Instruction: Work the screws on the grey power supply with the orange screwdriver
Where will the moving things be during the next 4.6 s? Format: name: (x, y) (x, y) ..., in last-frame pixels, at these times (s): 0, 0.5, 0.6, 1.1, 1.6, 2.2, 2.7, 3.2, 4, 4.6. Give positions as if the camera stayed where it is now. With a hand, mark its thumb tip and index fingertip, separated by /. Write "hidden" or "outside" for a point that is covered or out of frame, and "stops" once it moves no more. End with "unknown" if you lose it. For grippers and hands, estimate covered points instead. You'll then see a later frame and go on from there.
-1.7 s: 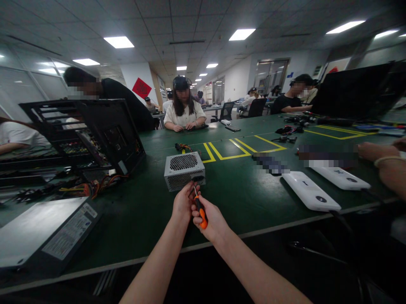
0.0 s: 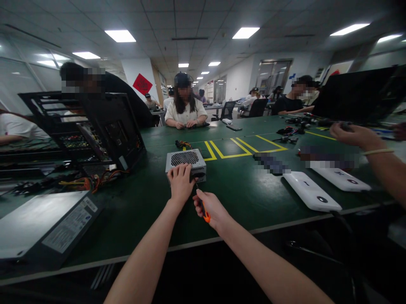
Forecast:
orange and black screwdriver: (202, 205) (206, 204) (203, 205) (201, 203) (201, 203) (199, 204) (204, 194) (199, 201) stops
right hand: (198, 190)/(196, 197) (198, 193)/(200, 195) (194, 194)/(196, 197) (197, 190)/(195, 195) (197, 191)/(198, 195) (197, 192)/(197, 196) (202, 194)/(205, 192) (197, 189)/(195, 193) unknown

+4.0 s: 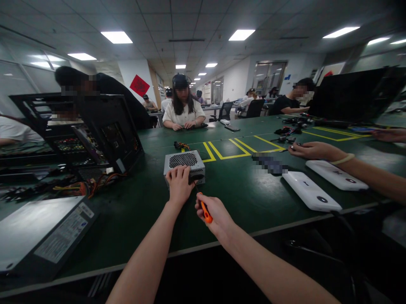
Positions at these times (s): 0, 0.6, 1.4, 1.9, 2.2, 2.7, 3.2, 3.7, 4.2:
orange and black screwdriver: (201, 205) (202, 206) (202, 205) (198, 210) (197, 211) (196, 212) (200, 211) stops

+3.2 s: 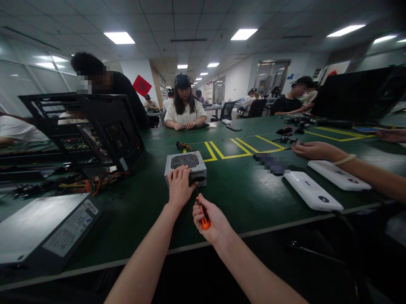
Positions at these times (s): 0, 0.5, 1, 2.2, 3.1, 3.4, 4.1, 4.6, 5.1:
orange and black screwdriver: (202, 209) (201, 210) (200, 209) (198, 210) (206, 203) (199, 197) (199, 207) stops
left hand: (195, 181)/(193, 170) (195, 181)/(192, 170) (196, 181)/(192, 170) (198, 185)/(195, 190) (196, 188)/(199, 184) (195, 187)/(198, 183) (195, 183)/(197, 187) (193, 183)/(194, 168) (197, 180)/(193, 170)
right hand: (200, 195)/(198, 202) (197, 196)/(196, 200) (198, 195)/(193, 199) (197, 198)/(192, 202) (207, 207)/(203, 201) (202, 211)/(195, 200) (193, 214)/(191, 204) (195, 214)/(194, 208) (201, 219)/(199, 215)

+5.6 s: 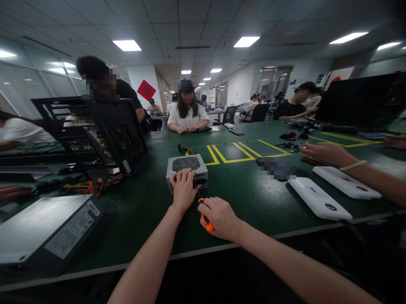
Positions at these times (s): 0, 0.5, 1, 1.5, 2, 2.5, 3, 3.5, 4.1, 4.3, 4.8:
right hand: (202, 217)/(200, 212) (198, 218)/(198, 211) (194, 226)/(198, 215) (196, 223)/(200, 217) (203, 222)/(200, 219) (202, 220)/(200, 215) (200, 220)/(199, 213) (196, 225)/(199, 216) (198, 219)/(199, 213) stops

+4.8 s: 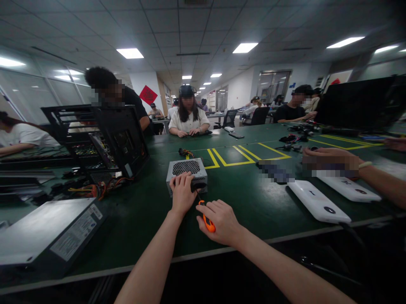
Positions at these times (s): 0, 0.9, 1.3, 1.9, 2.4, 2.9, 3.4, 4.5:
right hand: (199, 219)/(198, 212) (202, 221)/(201, 219) (200, 218)/(199, 215) (201, 216)/(199, 214) (202, 218)/(201, 219) stops

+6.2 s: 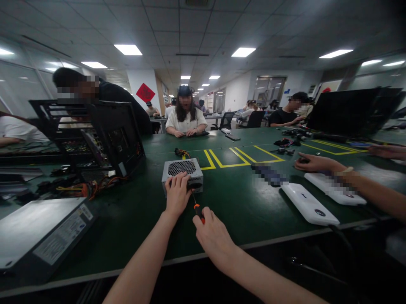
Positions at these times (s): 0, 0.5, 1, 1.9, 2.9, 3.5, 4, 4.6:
orange and black screwdriver: (200, 215) (209, 212) (207, 213) (201, 213) (214, 173) (218, 170) (217, 175) (227, 199)
grey power supply with fan grille: (182, 177) (182, 177) (182, 177) (182, 177) (183, 176) (189, 163) (191, 171) (191, 177)
left hand: (191, 188)/(191, 177) (186, 189)/(185, 182) (190, 187)/(192, 192) (189, 194)/(194, 191) (168, 168)/(169, 170) (174, 171)/(169, 158) (173, 178)/(171, 168) (195, 191)/(196, 177)
right hand: (201, 224)/(196, 222) (208, 219)/(202, 219) (206, 220)/(201, 221) (200, 222)/(195, 221) (207, 170)/(207, 175) (206, 168)/(205, 165) (205, 174)/(205, 173) (224, 195)/(223, 196)

